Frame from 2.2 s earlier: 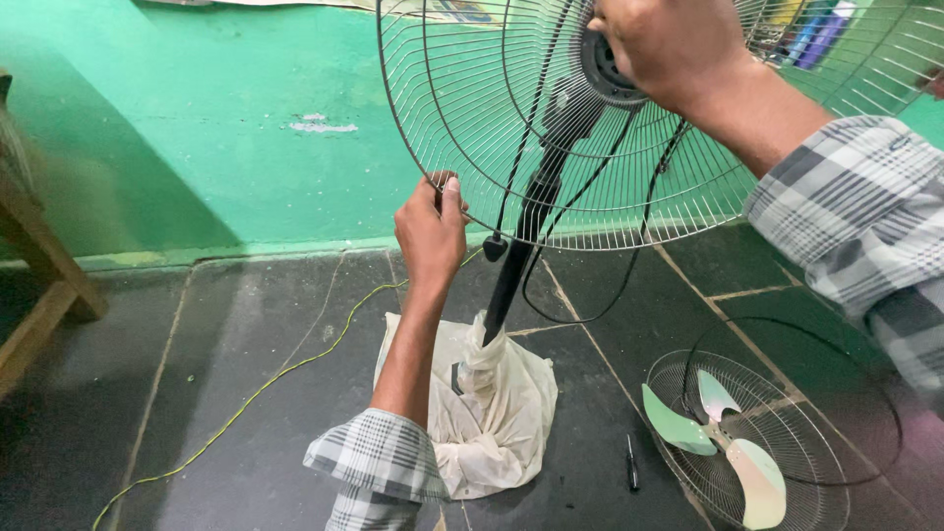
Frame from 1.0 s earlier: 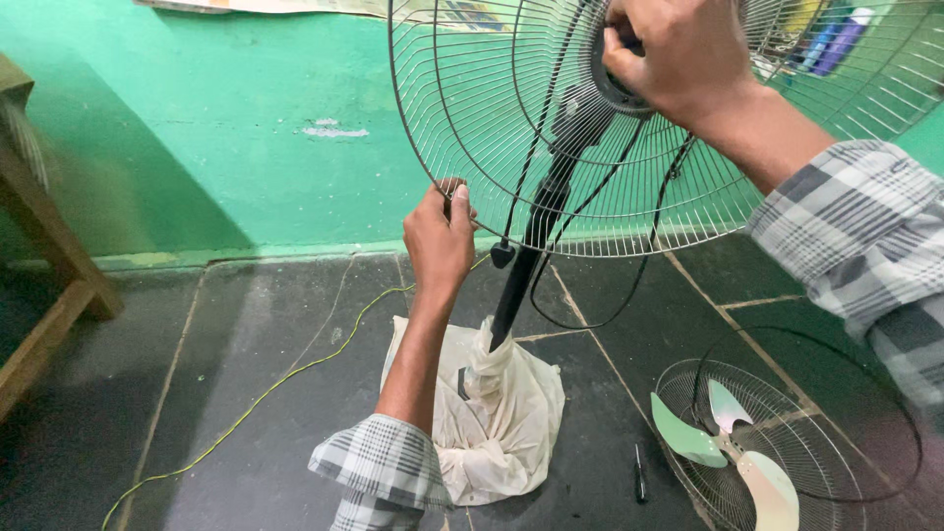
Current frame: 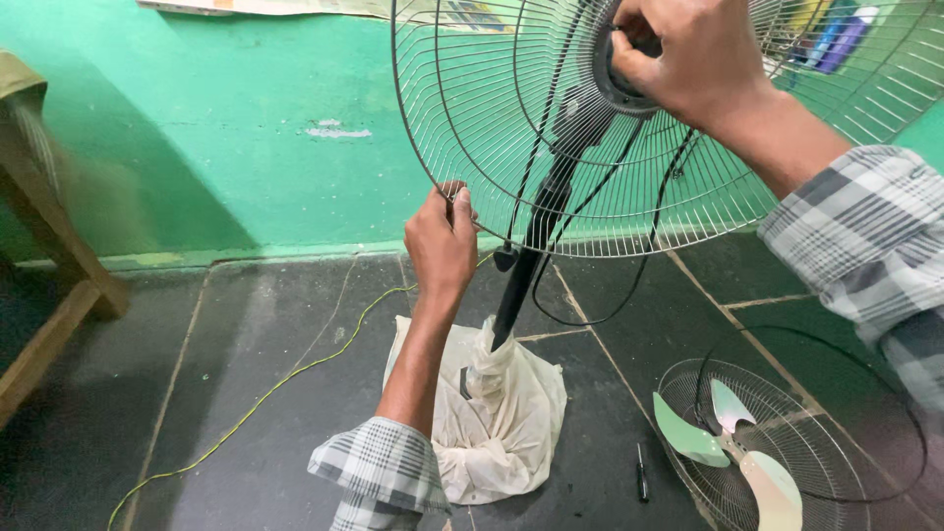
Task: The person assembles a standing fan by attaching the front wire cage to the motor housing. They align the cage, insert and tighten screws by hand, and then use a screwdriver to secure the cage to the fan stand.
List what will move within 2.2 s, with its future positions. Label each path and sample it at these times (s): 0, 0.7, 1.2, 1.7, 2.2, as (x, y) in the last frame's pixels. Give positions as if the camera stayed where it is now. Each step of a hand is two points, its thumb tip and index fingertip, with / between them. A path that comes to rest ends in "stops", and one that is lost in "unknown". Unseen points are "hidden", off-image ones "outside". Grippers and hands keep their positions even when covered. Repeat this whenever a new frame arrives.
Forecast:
right hand: (616, 42)/(626, 35) (620, 33)/(629, 26) (615, 42)/(631, 31) (641, 46)/(650, 40) (628, 43)/(628, 31)

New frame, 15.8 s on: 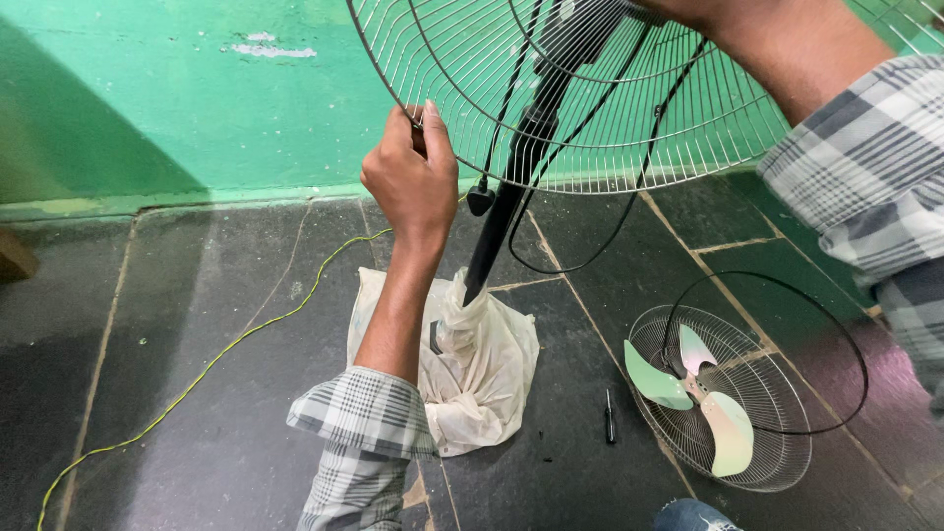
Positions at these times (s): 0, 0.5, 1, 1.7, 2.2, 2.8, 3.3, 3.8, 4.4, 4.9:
round wire fan cage with metal hub ring: (627, 30) (616, 40) outside stops
small black screw: (547, 460) (547, 460) (547, 460) (547, 460) hidden hidden hidden (707, 191) (883, 32) outside
left hand: (430, 105)/(429, 121) (427, 107)/(425, 126) (399, 143)/(421, 179) (518, 411)/(518, 397) (542, 485)/(541, 466) (544, 443)/(539, 432) (588, 311)/(584, 311) (679, 198)/(668, 181) (791, 27)/outside (849, 4)/outside

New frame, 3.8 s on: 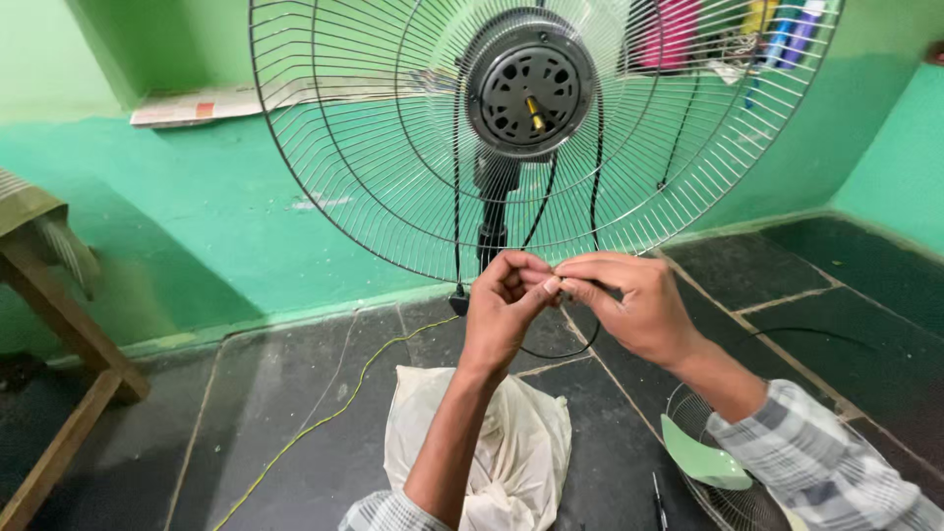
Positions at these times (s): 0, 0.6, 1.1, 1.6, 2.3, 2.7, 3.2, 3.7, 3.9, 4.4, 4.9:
round wire fan cage with metal hub ring: (528, 89) (528, 89) (528, 89) (534, 96) (540, 111) stops
small black screw: (556, 277) (621, 163) (610, 136) (604, 119) (609, 110) (612, 109) (613, 109) (597, 130) (601, 126) (610, 117) (619, 107)
left hand: (551, 282)/(543, 271) (569, 168)/(559, 112) (622, 138)/(605, 129) (580, 115)/(562, 99) (553, 158)/(571, 105) (554, 161)/(566, 107) (553, 161)/(567, 107) (553, 157)/(565, 107) (553, 157)/(566, 105) (541, 165)/(565, 108) (545, 161)/(566, 104)
right hand: (568, 284)/(565, 268) (627, 172)/(628, 159) (616, 141)/(617, 134) (601, 130)/(611, 117) (605, 118)/(617, 110) (611, 115)/(623, 107) (607, 113)/(619, 106) (592, 135)/(606, 129) (585, 148)/(594, 143) (616, 123)/(620, 110) (616, 112)/(628, 106)

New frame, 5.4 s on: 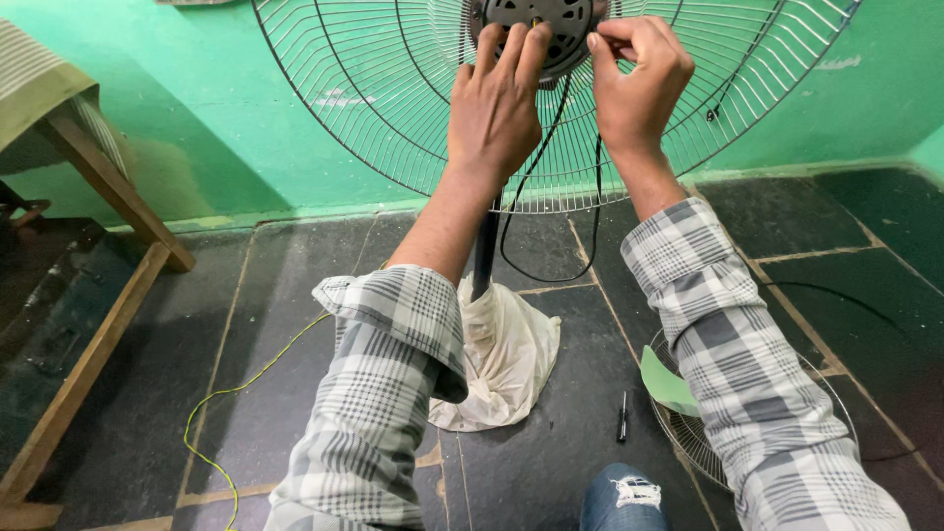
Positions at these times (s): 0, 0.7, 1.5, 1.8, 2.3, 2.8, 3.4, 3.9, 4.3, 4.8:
left hand: (517, 87)/(540, 28) (512, 85)/(541, 29) (515, 88)/(538, 30) (514, 87)/(539, 29) (517, 89)/(540, 29) (521, 88)/(543, 27) (523, 87)/(543, 28) (517, 88)/(538, 29) (513, 71)/(539, 33) (500, 34)/(531, 2)
right hand: (593, 34)/(600, 33) (587, 39)/(599, 33) (596, 37)/(603, 32) (589, 37)/(598, 38) (590, 36)/(599, 41) (596, 37)/(604, 54) (595, 29)/(597, 65) (598, 17)/(602, 59) (606, 60)/(606, 100) (614, 79)/(613, 92)

